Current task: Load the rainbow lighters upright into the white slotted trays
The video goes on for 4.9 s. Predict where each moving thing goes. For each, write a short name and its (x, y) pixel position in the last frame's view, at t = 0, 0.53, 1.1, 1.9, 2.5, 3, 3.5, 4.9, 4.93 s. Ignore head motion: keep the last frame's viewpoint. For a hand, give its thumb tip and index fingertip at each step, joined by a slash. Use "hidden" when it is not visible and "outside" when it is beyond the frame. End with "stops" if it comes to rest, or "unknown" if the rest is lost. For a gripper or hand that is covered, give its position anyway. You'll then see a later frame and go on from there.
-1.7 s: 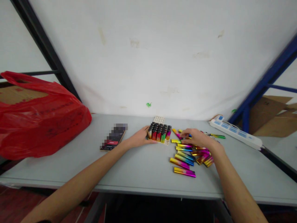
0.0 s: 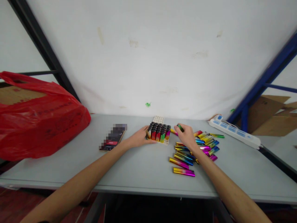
green and gold lighter: (181, 129) (175, 129) (168, 136) (168, 136) (168, 136) (168, 136) (168, 136) hidden hidden
blue and gold lighter: (182, 149) (182, 149) (182, 149) (182, 149) (180, 135) (183, 127) (180, 128) (169, 136) (169, 137)
right hand: (174, 125)/(181, 133) (171, 127)/(176, 134) (167, 134)/(173, 140) (178, 144)/(180, 145) (180, 140)/(181, 139) (179, 121)/(179, 127) (172, 124)/(180, 134) (164, 138)/(169, 141) (164, 139)/(168, 141)

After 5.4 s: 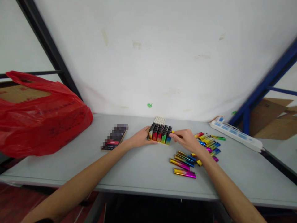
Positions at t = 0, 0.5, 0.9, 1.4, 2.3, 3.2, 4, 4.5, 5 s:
blue and gold lighter: (169, 139) (170, 139) (169, 138) (168, 124) (172, 122) hidden hidden hidden hidden
white tray full of lighters: (160, 135) (160, 137) (159, 136) (161, 122) (165, 120) stops
white slotted tray: (160, 121) (157, 121) (165, 115) (185, 117) (166, 136) (166, 141) (167, 141) (168, 141) (166, 143)
pink and gold lighter: (177, 133) (177, 133) (177, 133) (177, 133) (180, 133) (177, 125) (177, 129) (179, 129) (168, 133)
left hand: (158, 143)/(158, 131) (158, 147)/(157, 130) (156, 145)/(154, 130) (161, 130)/(157, 125) (159, 145)/(157, 133) (161, 149)/(160, 135) (162, 150)/(160, 136) (162, 151)/(159, 136) (161, 153)/(161, 138)
right hand: (168, 134)/(176, 143) (161, 128)/(159, 127) (165, 120)/(166, 120) (181, 122)/(183, 122) (176, 133)/(175, 133) (175, 124)/(174, 127) (171, 124)/(170, 130) (170, 126)/(176, 135) (164, 130)/(167, 135)

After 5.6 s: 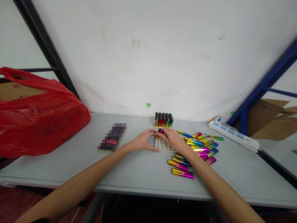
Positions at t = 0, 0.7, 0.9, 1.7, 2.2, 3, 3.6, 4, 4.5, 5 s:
pink and gold lighter: hidden (178, 141) (177, 136) (175, 130) (175, 131) (165, 134) (160, 133) stops
blue and gold lighter: (185, 134) (185, 134) (185, 134) (185, 134) (185, 134) (185, 134) (185, 134) (184, 133) (179, 125) (175, 134)
right hand: (157, 135)/(160, 136) (175, 140)/(175, 136) (176, 135)/(172, 132) (172, 124)/(171, 130) (168, 128)/(174, 135) (162, 131)/(165, 137) (157, 136)/(161, 135) (180, 132)/(182, 131) (177, 124)/(177, 126) (170, 126)/(170, 132)

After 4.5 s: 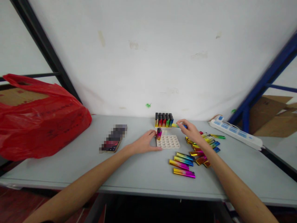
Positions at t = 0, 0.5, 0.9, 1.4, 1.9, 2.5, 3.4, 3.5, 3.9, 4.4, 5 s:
blue and gold lighter: (179, 125) (174, 133) (176, 130) (169, 132) (163, 136) (159, 137) stops
silver and gold lighter: hidden hidden hidden hidden hidden hidden (197, 126) (196, 122) (185, 123) (176, 128) (172, 131)
right hand: (177, 123)/(177, 125) (170, 126)/(170, 131) (168, 127)/(173, 137) (164, 130)/(168, 136) (159, 137)/(161, 138) (185, 125)/(187, 127) (196, 127)/(196, 124) (194, 123)/(194, 121) (182, 118)/(180, 121) (170, 126)/(177, 135) (167, 130)/(174, 137)

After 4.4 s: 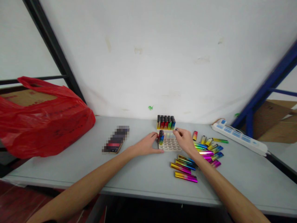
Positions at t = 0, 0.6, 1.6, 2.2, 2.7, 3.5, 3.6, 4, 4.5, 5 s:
silver and gold lighter: (178, 131) (175, 134) (162, 141) stops
blue and gold lighter: (200, 146) (200, 146) (200, 146) (198, 143) (192, 132) (176, 131) (175, 130) (178, 131) (181, 133) (171, 139)
right hand: (172, 129)/(179, 138) (169, 133)/(176, 140) (160, 142)/(164, 143) (194, 143)/(194, 142) (187, 133)/(187, 134) (174, 133)/(173, 129) (174, 132)/(173, 129) (171, 131)/(175, 134) (174, 131)/(181, 138) (166, 137)/(173, 143)

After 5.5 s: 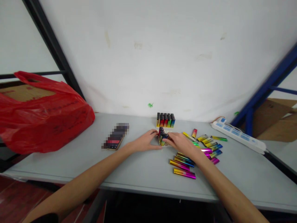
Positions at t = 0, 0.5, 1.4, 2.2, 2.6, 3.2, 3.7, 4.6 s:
silver and gold lighter: (187, 136) (187, 136) (184, 128) (176, 128) (179, 129) (176, 130) (169, 133) (161, 131)
right hand: (162, 140)/(166, 142) (164, 139)/(170, 142) (182, 130)/(181, 128) (173, 124)/(177, 133) (172, 126)/(179, 135) (171, 128)/(177, 135) (167, 128)/(171, 135) (189, 144)/(188, 141)

